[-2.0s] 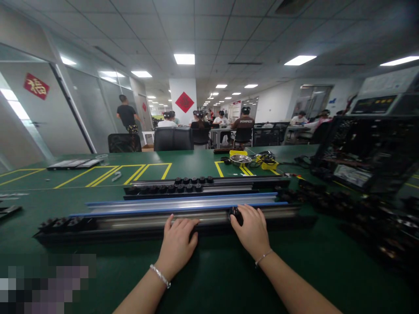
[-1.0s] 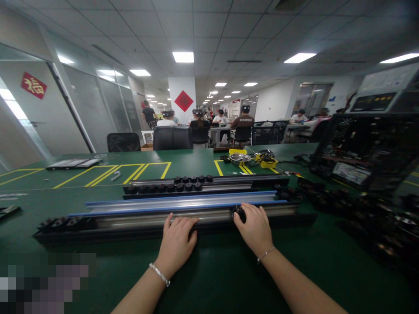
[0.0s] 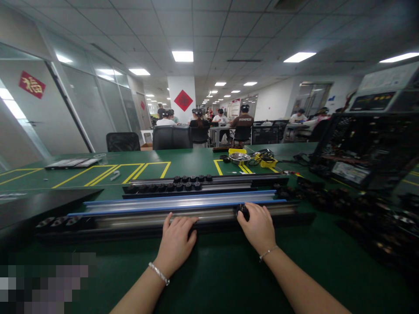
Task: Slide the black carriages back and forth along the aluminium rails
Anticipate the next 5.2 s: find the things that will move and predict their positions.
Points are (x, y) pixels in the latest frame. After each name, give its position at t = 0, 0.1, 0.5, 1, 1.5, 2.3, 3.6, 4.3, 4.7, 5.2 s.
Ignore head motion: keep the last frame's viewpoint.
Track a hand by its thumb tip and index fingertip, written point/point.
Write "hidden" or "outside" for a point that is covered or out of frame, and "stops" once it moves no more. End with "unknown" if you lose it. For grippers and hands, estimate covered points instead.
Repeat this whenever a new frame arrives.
black wheeled carriage: (243, 211) (244, 211) (247, 211) (249, 211) (250, 210) (252, 211) (256, 211) (259, 210) (261, 210) (266, 209)
right hand: (241, 212)/(243, 206) (242, 212)/(243, 206) (245, 211)/(246, 206) (248, 211)/(248, 207) (249, 211)/(250, 208) (251, 211)/(252, 207) (254, 211)/(256, 210) (258, 211)/(258, 210) (259, 211)/(260, 209) (263, 210)/(265, 208)

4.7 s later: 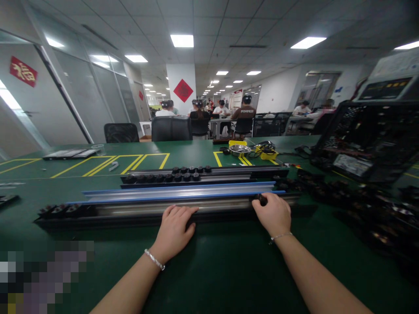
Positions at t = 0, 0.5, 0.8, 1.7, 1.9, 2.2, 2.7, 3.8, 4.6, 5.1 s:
black wheeled carriage: (261, 200) (266, 199) (267, 199) (271, 199) (272, 199) (273, 199) (277, 198) (283, 198) (287, 198) (288, 199)
right hand: (259, 201)/(260, 199) (263, 200)/(265, 198) (263, 200)/(265, 198) (267, 200)/(269, 197) (268, 200)/(270, 197) (269, 200)/(271, 197) (273, 199)/(275, 197) (278, 199)/(282, 195) (283, 198)/(286, 195) (284, 198)/(287, 195)

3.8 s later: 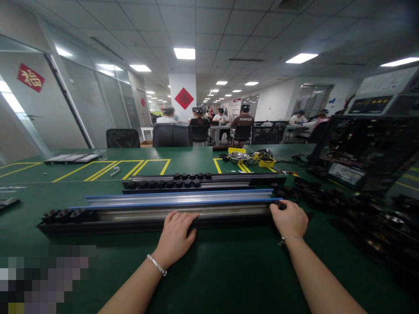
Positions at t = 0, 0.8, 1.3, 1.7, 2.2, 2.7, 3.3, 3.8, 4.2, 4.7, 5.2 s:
black wheeled carriage: (281, 205) (284, 205) (285, 206) (289, 206) (293, 205) (297, 206) (299, 206) (303, 206) (308, 206) (313, 206) (320, 206)
right hand: (276, 205)/(280, 202) (280, 205)/(284, 202) (282, 205)/(285, 202) (284, 206)/(287, 202) (289, 206)/(293, 202) (292, 206)/(295, 201) (294, 205)/(297, 202) (298, 205)/(300, 201) (302, 205)/(303, 202) (306, 205)/(308, 202) (312, 205)/(315, 202)

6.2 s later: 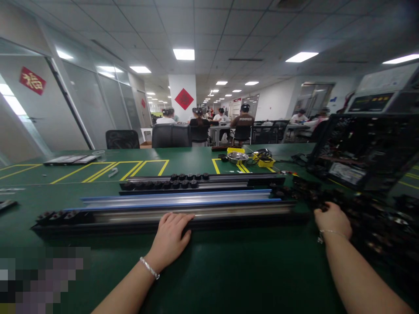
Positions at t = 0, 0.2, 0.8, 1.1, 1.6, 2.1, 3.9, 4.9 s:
black wheeled carriage: (70, 215) (70, 215) (70, 215) hidden hidden hidden (94, 215) hidden
left hand: (187, 229)/(195, 217) (187, 226)/(193, 214) (118, 196)/(111, 191) (78, 213)/(65, 215) (88, 214)/(76, 218) (91, 213)/(80, 217) (104, 212)/(90, 211) unknown
right hand: (316, 208)/(322, 204) (319, 207)/(323, 202) (268, 203)/(262, 198) (269, 204)/(263, 198) (271, 204)/(264, 198) stops

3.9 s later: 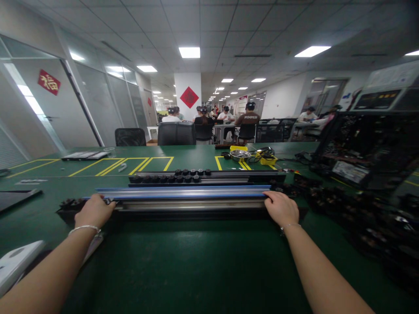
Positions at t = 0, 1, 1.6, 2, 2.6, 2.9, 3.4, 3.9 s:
black wheeled carriage: (108, 202) hidden (118, 202) (119, 202) (122, 202) (124, 202) (126, 202) (130, 202)

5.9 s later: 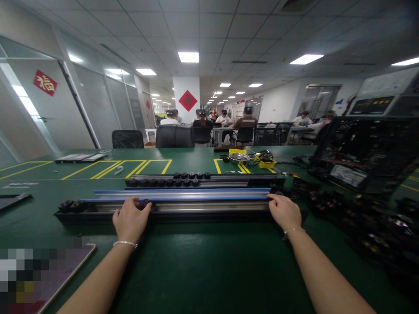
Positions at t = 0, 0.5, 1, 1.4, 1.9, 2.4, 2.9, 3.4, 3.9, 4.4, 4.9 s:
black wheeled carriage: (142, 204) (144, 204) (145, 204) (147, 205) (148, 204) (152, 205) (153, 205) (155, 205) (157, 204) (160, 205) (162, 205)
left hand: (149, 203)/(138, 199) (151, 203)/(139, 199) (152, 203)/(141, 199) (153, 203)/(142, 199) (155, 203)/(144, 199) (158, 203)/(147, 199) (159, 204)/(148, 200) (160, 204)/(150, 200) (161, 204)/(151, 200) (163, 205)/(153, 200) (165, 205)/(155, 200)

